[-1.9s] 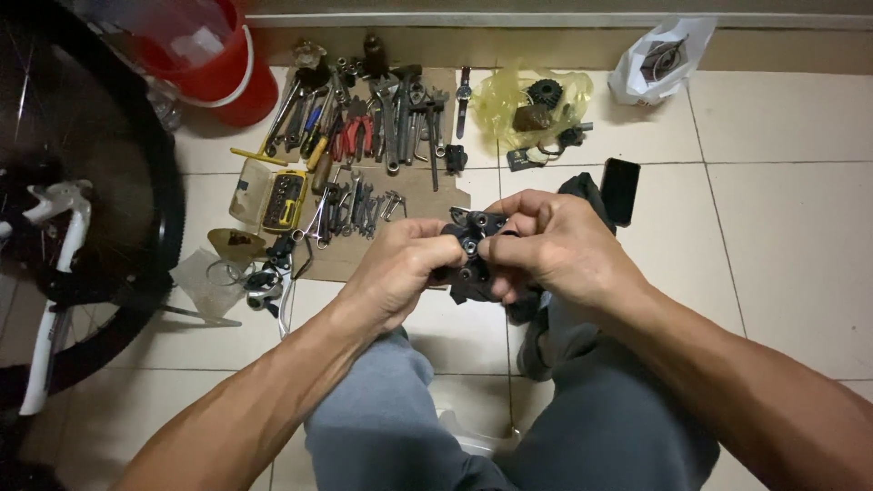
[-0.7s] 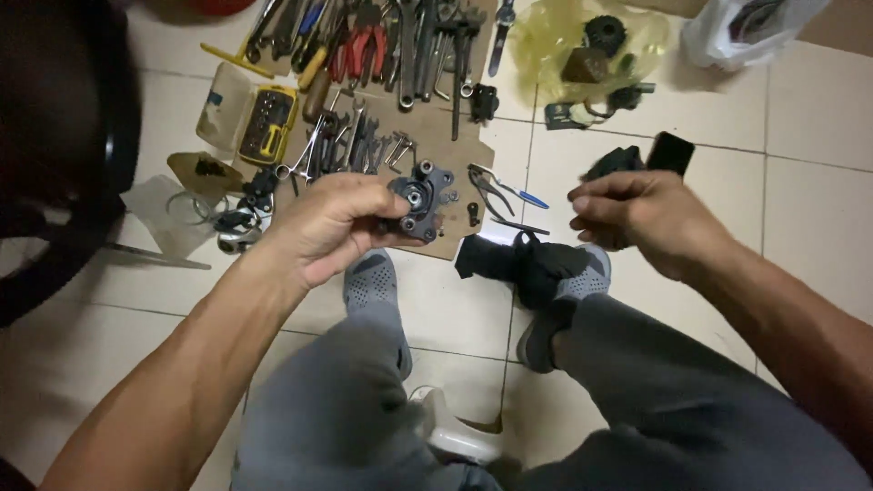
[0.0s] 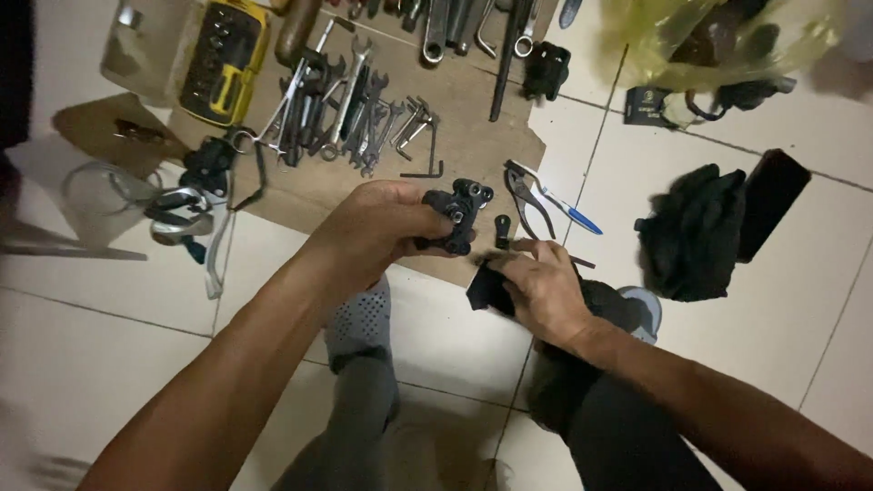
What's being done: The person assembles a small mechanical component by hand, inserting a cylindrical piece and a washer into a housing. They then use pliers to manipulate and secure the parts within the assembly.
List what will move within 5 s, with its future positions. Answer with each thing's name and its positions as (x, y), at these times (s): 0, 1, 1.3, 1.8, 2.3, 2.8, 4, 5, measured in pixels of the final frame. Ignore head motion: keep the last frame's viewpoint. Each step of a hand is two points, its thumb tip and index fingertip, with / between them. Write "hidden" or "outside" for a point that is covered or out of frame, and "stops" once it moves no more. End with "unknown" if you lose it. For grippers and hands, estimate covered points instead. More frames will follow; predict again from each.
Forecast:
black brake caliper housing: (456, 215) (445, 201) (446, 203) (437, 208) (437, 216) (444, 220) (452, 236) (420, 262)
small black lever arm: (502, 230) (502, 230) (506, 232) (511, 219) (506, 218) (522, 225) (524, 226) (513, 274)
left hand: (453, 221)/(453, 223) (445, 207)/(445, 194) (446, 204)/(447, 200) (432, 210)/(432, 209) (434, 217)/(434, 217) (442, 225)/(442, 223) (445, 239)/(445, 235) (420, 266)/(424, 263)
right hand: (497, 282)/(492, 277) (506, 246)/(519, 226) (497, 249)/(514, 236) (523, 238)/(523, 222) (516, 233)/(516, 217) (543, 241)/(519, 240) (541, 238)/(520, 237) (527, 282)/(521, 286)

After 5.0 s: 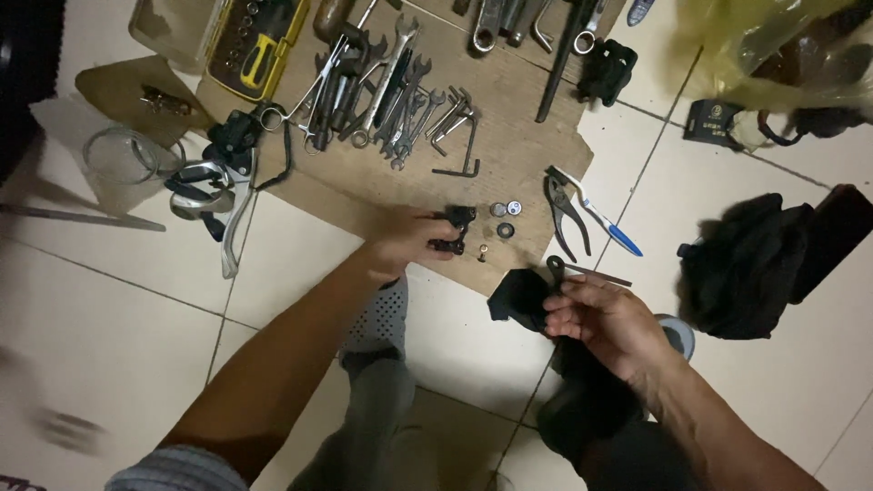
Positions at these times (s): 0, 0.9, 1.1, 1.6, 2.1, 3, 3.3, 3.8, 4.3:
black brake caliper housing: (452, 229) (453, 234) (454, 235) (461, 228) (481, 239) (488, 245) (488, 245) (486, 246) (443, 222)
small black lever arm: (557, 271) (539, 269) (534, 262) (529, 260) hidden hidden hidden hidden (530, 257)
left hand: (450, 235)/(455, 229) (469, 243)/(450, 244) (470, 249)/(452, 250) (473, 254)/(458, 254) (483, 248)/(463, 256) (498, 260)/(481, 265) (499, 256)/(486, 259) (483, 257)/(477, 253) (459, 236)/(442, 242)
right hand: (571, 286)/(562, 285) (547, 286)/(554, 286) (533, 278)/(544, 273) (526, 277)/(533, 266) (511, 249)/(503, 245) (506, 258)/(506, 260) (504, 259)/(505, 256) (511, 260)/(513, 258) (546, 237)/(542, 234)

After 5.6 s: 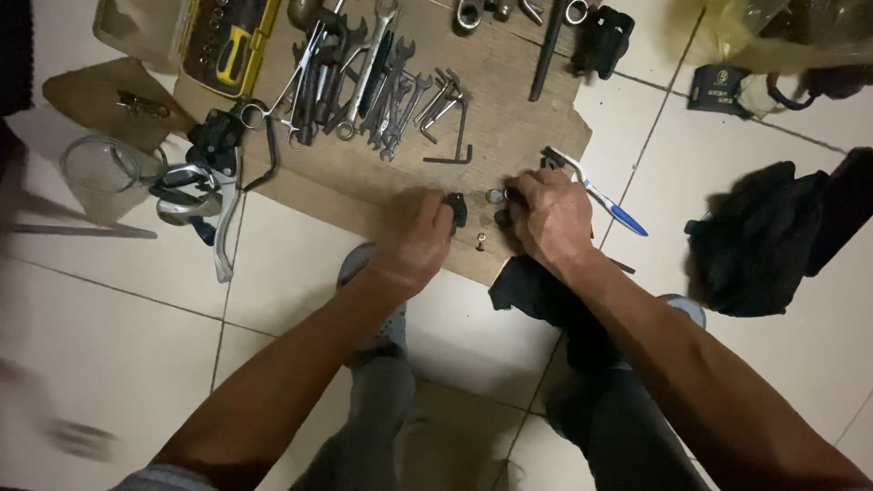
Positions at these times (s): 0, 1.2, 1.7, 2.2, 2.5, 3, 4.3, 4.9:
round metal pad disc: (513, 194) (522, 195) (518, 203) (519, 206) (544, 202) (534, 206) (537, 218) (505, 225)
left hand: (456, 216)/(447, 209) (450, 218)/(445, 187) (458, 228)/(444, 189) (461, 233)/(440, 199) (469, 229)/(444, 207) (452, 210)/(445, 207) (450, 226)/(445, 198) (456, 231)/(465, 217)
right hand: (511, 204)/(513, 185) (524, 192)/(517, 186) (515, 198)/(511, 194) (528, 201)/(522, 189) (554, 198)/(547, 186) (547, 202)/(544, 200) (550, 219)/(548, 201) (511, 232)/(510, 213)

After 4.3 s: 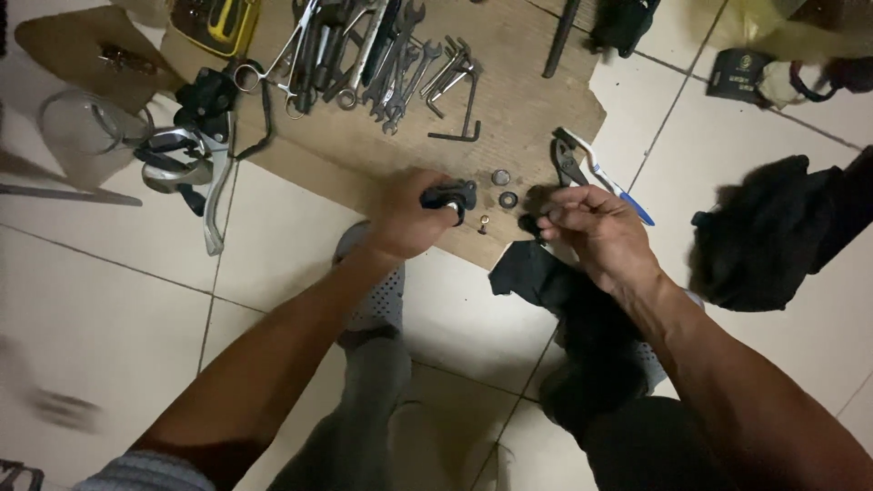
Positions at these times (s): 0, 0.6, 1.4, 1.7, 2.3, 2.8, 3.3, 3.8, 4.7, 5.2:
black brake caliper housing: (452, 198) (468, 204) (485, 206) (486, 205) (485, 210) (482, 209) (484, 208) (478, 210) (453, 198) (456, 200)
round metal pad disc: (544, 211) (514, 217) (514, 216) (507, 217) (497, 222) (495, 220) (494, 218) hidden hidden (455, 201)
left hand: (453, 217)/(449, 188) (460, 222)/(469, 208) (491, 228)/(491, 191) (493, 222)/(489, 184) (491, 233)/(490, 188) (492, 231)/(489, 189) (494, 222)/(484, 186) (479, 215)/(472, 194) (459, 202)/(454, 194) (461, 203)/(451, 189)
right hand: (555, 214)/(553, 195) (516, 225)/(516, 206) (524, 222)/(527, 212) (516, 226)/(519, 215) (508, 230)/(505, 224) (506, 220)/(511, 215) (516, 223)/(510, 210) (502, 234)/(494, 219) (519, 194)/(522, 180) (489, 196)/(501, 184)

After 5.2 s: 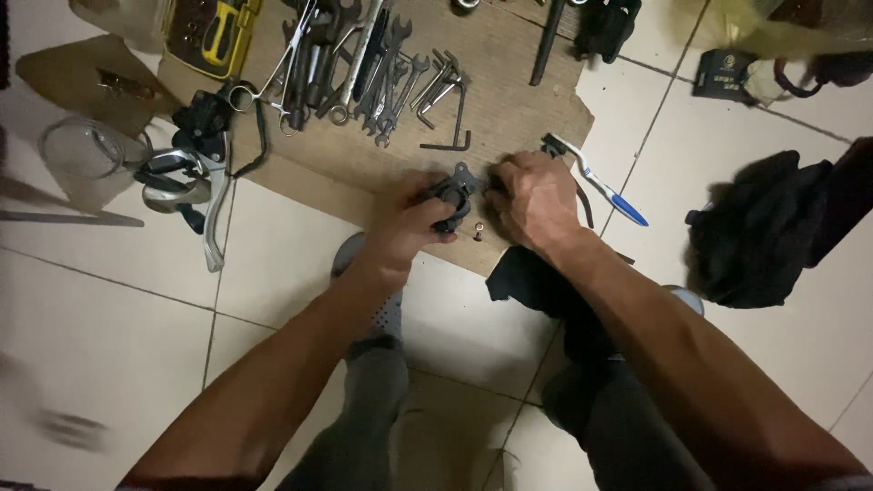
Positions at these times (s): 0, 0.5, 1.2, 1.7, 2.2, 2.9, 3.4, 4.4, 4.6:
black brake caliper housing: (452, 198) (455, 191) (465, 191) (463, 187) (456, 176) (463, 180) (464, 185) (487, 203) (486, 204)
round metal pad disc: (450, 199) (454, 191) (467, 194) (465, 190) (456, 177) (463, 181) (465, 187) hidden hidden
short metal cylindrical plug: (496, 179) (515, 193) (522, 196) (569, 189) (626, 191) (605, 200) (569, 207) (500, 220) (496, 222)
left hand: (456, 201)/(446, 187) (459, 197)/(447, 179) (477, 204)/(466, 181) (471, 203)/(462, 180) (450, 194)/(448, 157) (453, 201)/(455, 160) (471, 203)/(462, 167) (494, 226)/(493, 190) (499, 227)/(497, 187)
right hand: (486, 194)/(497, 181) (515, 207)/(510, 174) (542, 201)/(516, 173) (588, 184)/(566, 170) (645, 192)/(629, 175) (619, 205)/(608, 183) (574, 211)/(570, 191) (517, 221)/(514, 207) (511, 220)/(507, 210)

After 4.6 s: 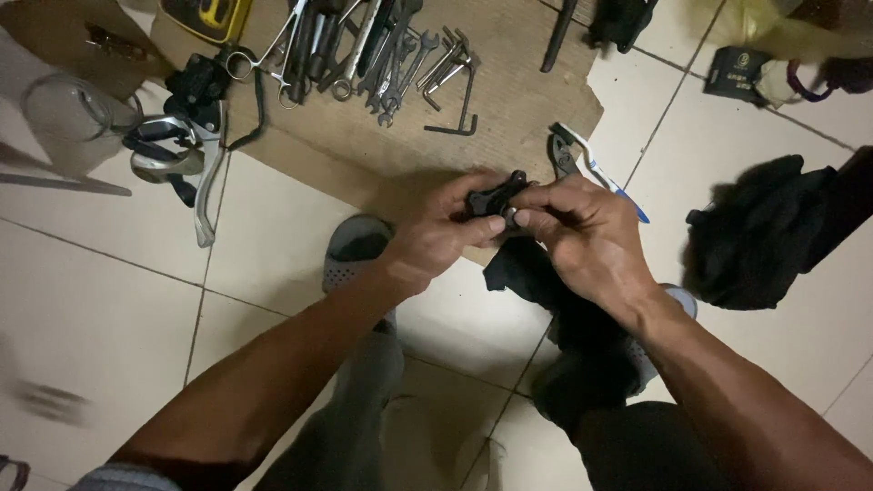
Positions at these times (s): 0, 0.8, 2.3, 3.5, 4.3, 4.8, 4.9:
black brake caliper housing: (495, 196) (500, 194) (494, 197) (493, 200) (496, 215) (497, 200) (499, 198)
left hand: (508, 221)/(507, 179) (504, 205)/(503, 177) (501, 210)/(498, 184) (498, 214)/(490, 190) (493, 223)/(489, 206) (497, 206)/(490, 190) (503, 206)/(494, 187)
right hand: (522, 214)/(518, 203) (511, 216)/(524, 196) (511, 222)/(516, 204) (506, 221)/(515, 207) (519, 234)/(501, 225) (506, 222)/(524, 197) (512, 216)/(530, 196)

